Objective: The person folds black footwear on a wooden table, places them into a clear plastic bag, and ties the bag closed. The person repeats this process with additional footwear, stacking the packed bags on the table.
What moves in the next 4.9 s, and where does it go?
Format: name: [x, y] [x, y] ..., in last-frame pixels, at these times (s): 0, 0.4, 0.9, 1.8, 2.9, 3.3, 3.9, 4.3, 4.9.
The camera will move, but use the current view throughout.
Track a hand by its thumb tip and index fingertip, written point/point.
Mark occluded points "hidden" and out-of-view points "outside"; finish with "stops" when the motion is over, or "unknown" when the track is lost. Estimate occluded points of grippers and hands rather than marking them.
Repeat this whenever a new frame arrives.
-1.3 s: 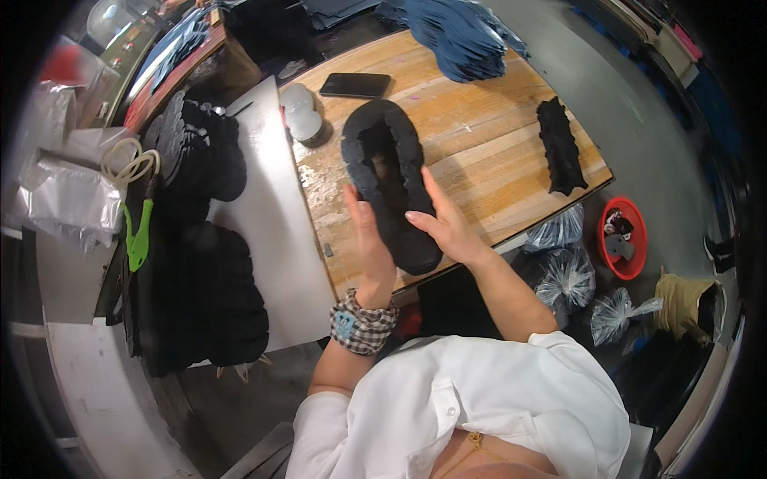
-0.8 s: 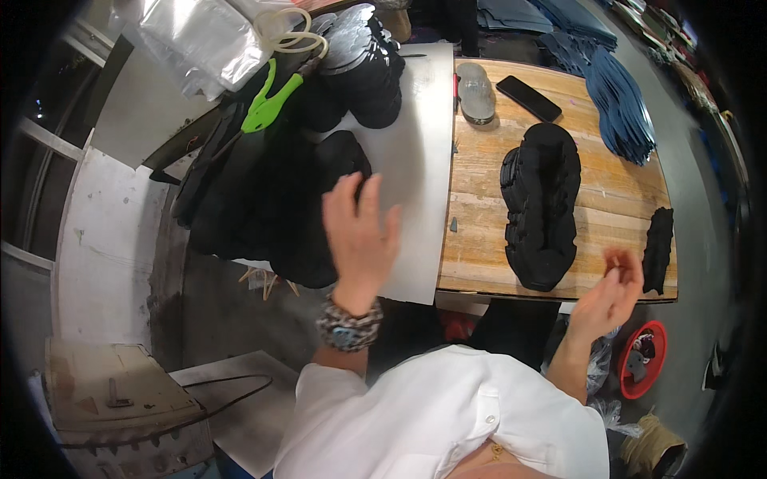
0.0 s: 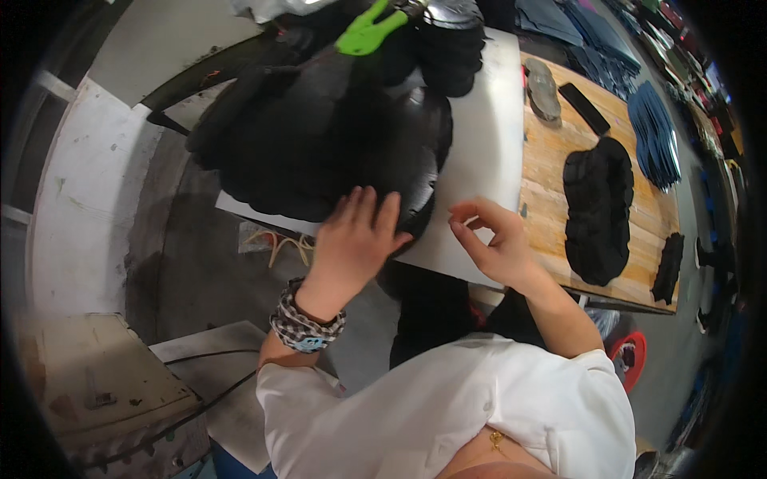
stack of black sole-shaped outlines: [401, 165] [382, 167] [519, 201] [492, 192] [454, 218] [469, 210] [493, 199] [465, 165] [606, 168]
stack of jagged black cutouts: hidden hidden hidden hidden hidden [483, 273] [522, 259] [602, 294] [661, 353]
left hand: [397, 231]/[392, 189] [380, 162]/[365, 112] [482, 230]/[452, 162] [448, 229]/[434, 189] [427, 246]/[403, 214] [431, 244]/[409, 221] [458, 235]/[437, 191] [390, 173]/[442, 176] [566, 121]/[561, 118]
right hand: [462, 230]/[459, 214] [401, 208]/[415, 171] [531, 250]/[588, 184] [532, 225]/[556, 178] [521, 235]/[516, 216] [510, 188]/[507, 180] [502, 260]/[534, 229] [600, 315]/[576, 277] [680, 379]/[680, 340]

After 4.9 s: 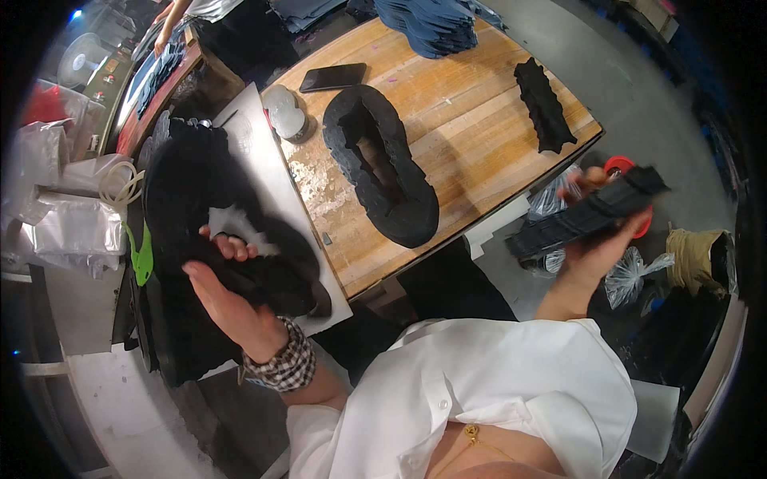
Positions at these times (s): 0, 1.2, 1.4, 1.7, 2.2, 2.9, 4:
stack of black sole-shaped outlines: [234, 234] [370, 159] [366, 153] [376, 156] stops
stack of jagged black cutouts: [587, 216] [527, 201] [455, 217] [518, 156] [548, 96] stops
stack of black sole pieces: [233, 289] [233, 289] [233, 289] [233, 289] [233, 289] [233, 289] [261, 289]
left hand: [178, 268]/[205, 228] [311, 151]/[301, 141] [318, 151]/[309, 138] [312, 165]/[293, 147] [276, 254]/[255, 239] [239, 324]/[224, 324] [278, 288]/[265, 271]
right hand: [650, 213]/[605, 176] [543, 174]/[505, 165] [462, 225]/[441, 169] [526, 147]/[513, 135] [535, 70]/[552, 81] [519, 198]/[504, 182] [328, 254]/[324, 236]

